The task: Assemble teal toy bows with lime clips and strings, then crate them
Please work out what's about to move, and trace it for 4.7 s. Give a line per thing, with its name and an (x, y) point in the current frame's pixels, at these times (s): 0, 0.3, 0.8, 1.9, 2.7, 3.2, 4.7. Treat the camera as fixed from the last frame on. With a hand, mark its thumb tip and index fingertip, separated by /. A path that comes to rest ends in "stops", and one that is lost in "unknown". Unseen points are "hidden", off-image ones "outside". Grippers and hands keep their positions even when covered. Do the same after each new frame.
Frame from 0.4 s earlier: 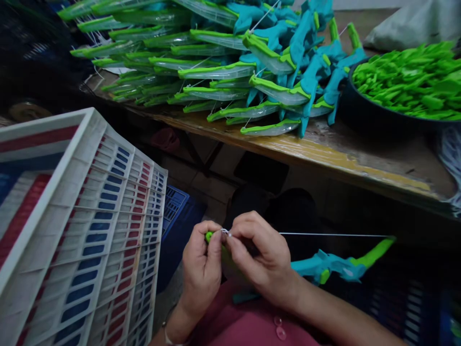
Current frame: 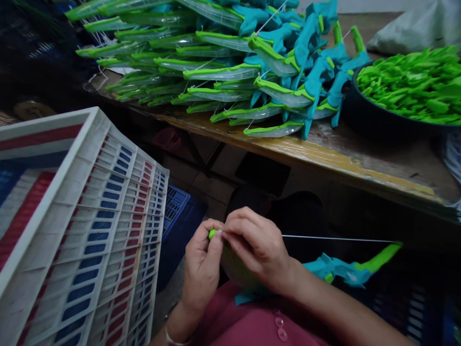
teal and lime toy bow: (313, 269) (317, 268) (323, 261) (335, 258) (341, 259) (344, 248) (345, 253)
white bow string: (313, 237) (317, 238) (322, 236) (335, 234) (339, 238) (340, 230) (345, 232)
left hand: (220, 229)/(225, 231) (225, 226)/(230, 229) (232, 223)/(237, 227) (242, 221)/(246, 228) (246, 219)/(251, 224) (255, 215)/(258, 224) (253, 213)/(256, 225)
right hand: (228, 232)/(223, 236) (234, 229)/(230, 236) (244, 226)/(238, 230) (252, 223)/(248, 229) (251, 218)/(256, 227) (259, 217)/(254, 223) (267, 219)/(264, 220)

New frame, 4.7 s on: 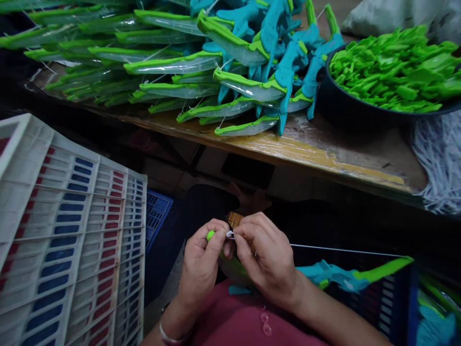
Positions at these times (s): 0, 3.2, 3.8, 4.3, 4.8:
right hand: (237, 237)/(233, 240) (392, 111)/(401, 109) unknown

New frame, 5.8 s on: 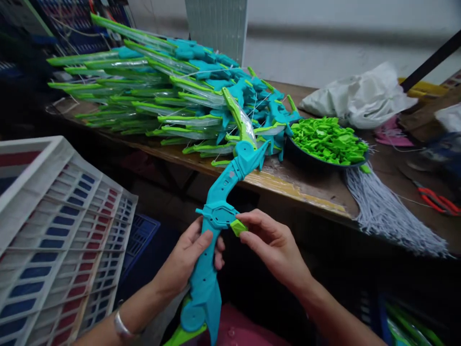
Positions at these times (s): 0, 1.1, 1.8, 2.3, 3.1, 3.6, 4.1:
teal and lime toy bow: (216, 215) (229, 218) (234, 228) (231, 225) (225, 217) (232, 224) (225, 227)
lime plastic clip: (238, 228) (239, 224) (242, 236) hidden hidden hidden hidden
lime plastic clip: hidden hidden hidden hidden (263, 201) (236, 228) (228, 231)
left hand: (215, 229)/(219, 226) (234, 224)/(233, 225) (240, 234)/(234, 235) unknown
right hand: (241, 234)/(236, 221) (243, 230)/(247, 226) (239, 240)/(237, 227) (326, 147)/(324, 149) (275, 200)/(271, 196) (246, 229)/(238, 229) (236, 228)/(250, 198)

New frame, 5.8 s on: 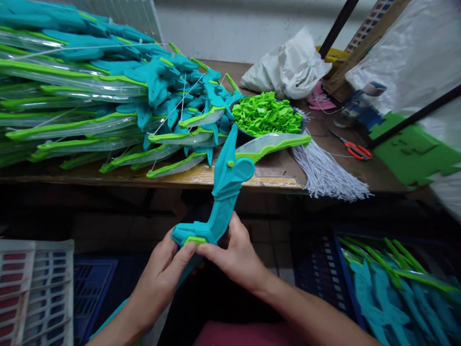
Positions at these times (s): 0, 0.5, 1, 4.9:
teal and lime toy bow: (194, 234) (192, 257) (191, 275) (201, 314)
lime plastic clip: (195, 241) (191, 263) (188, 280) hidden
right hand: (192, 248)/(208, 220) (302, 173)/(300, 171) (312, 169)/(313, 171) (196, 240)/(189, 235)

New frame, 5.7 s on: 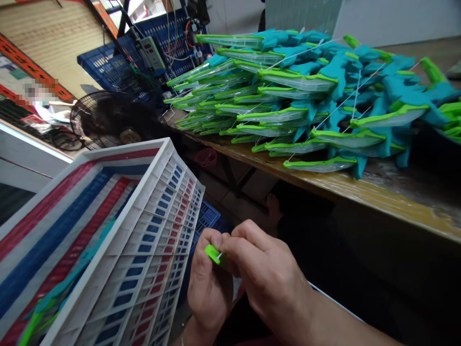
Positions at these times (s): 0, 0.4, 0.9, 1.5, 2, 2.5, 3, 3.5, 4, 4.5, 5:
teal and lime toy bow: (215, 256) (215, 256) (208, 271) (208, 272) (208, 262) (252, 307) (261, 319) (262, 317) (264, 314) (264, 309) (268, 303)
white bow string: (331, 300) (319, 291) (312, 293) (314, 298) (310, 295) (344, 282) (382, 302) (370, 300) (361, 298) (359, 292) (353, 283)
left hand: (205, 246)/(221, 259) (203, 247)/(222, 257) (195, 260)/(214, 264) (197, 261)/(212, 265) (196, 253)/(213, 260) (218, 244)/(224, 222) (236, 240)/(239, 244) (240, 247)/(244, 254) (243, 244)/(245, 254) (247, 239)/(250, 253) (253, 238)/(251, 245)
right hand: (226, 254)/(215, 255) (232, 252)/(221, 263) (215, 275)/(212, 273) (227, 281)/(212, 272) (217, 277)/(209, 263) (235, 253)/(227, 251) (257, 219)/(252, 230) (235, 249)/(249, 248) (237, 244)/(249, 249) (253, 244)/(253, 260) (256, 228)/(260, 242)

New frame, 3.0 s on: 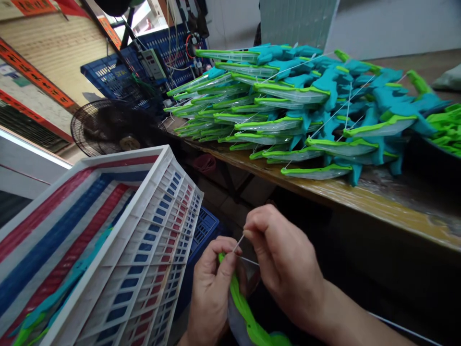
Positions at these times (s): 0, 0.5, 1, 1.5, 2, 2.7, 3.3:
teal and lime toy bow: (259, 334) (261, 333) (262, 329) (262, 324) (267, 316) (270, 303) (269, 312)
white bow string: (378, 317) (368, 314) (359, 312) (357, 305) (352, 295) (348, 283) (355, 294)
left hand: (233, 250)/(236, 254) (238, 258)/(242, 265) (240, 254)/(243, 264) (245, 249)/(248, 264) (251, 247)/(249, 255) (256, 237)/(252, 253) (254, 239)/(251, 258)
right hand: (254, 230)/(248, 241) (233, 260)/(247, 258) (234, 255)/(247, 260) (251, 254)/(251, 271) (254, 237)/(258, 252) (263, 243)/(260, 251) (263, 248)/(266, 261)

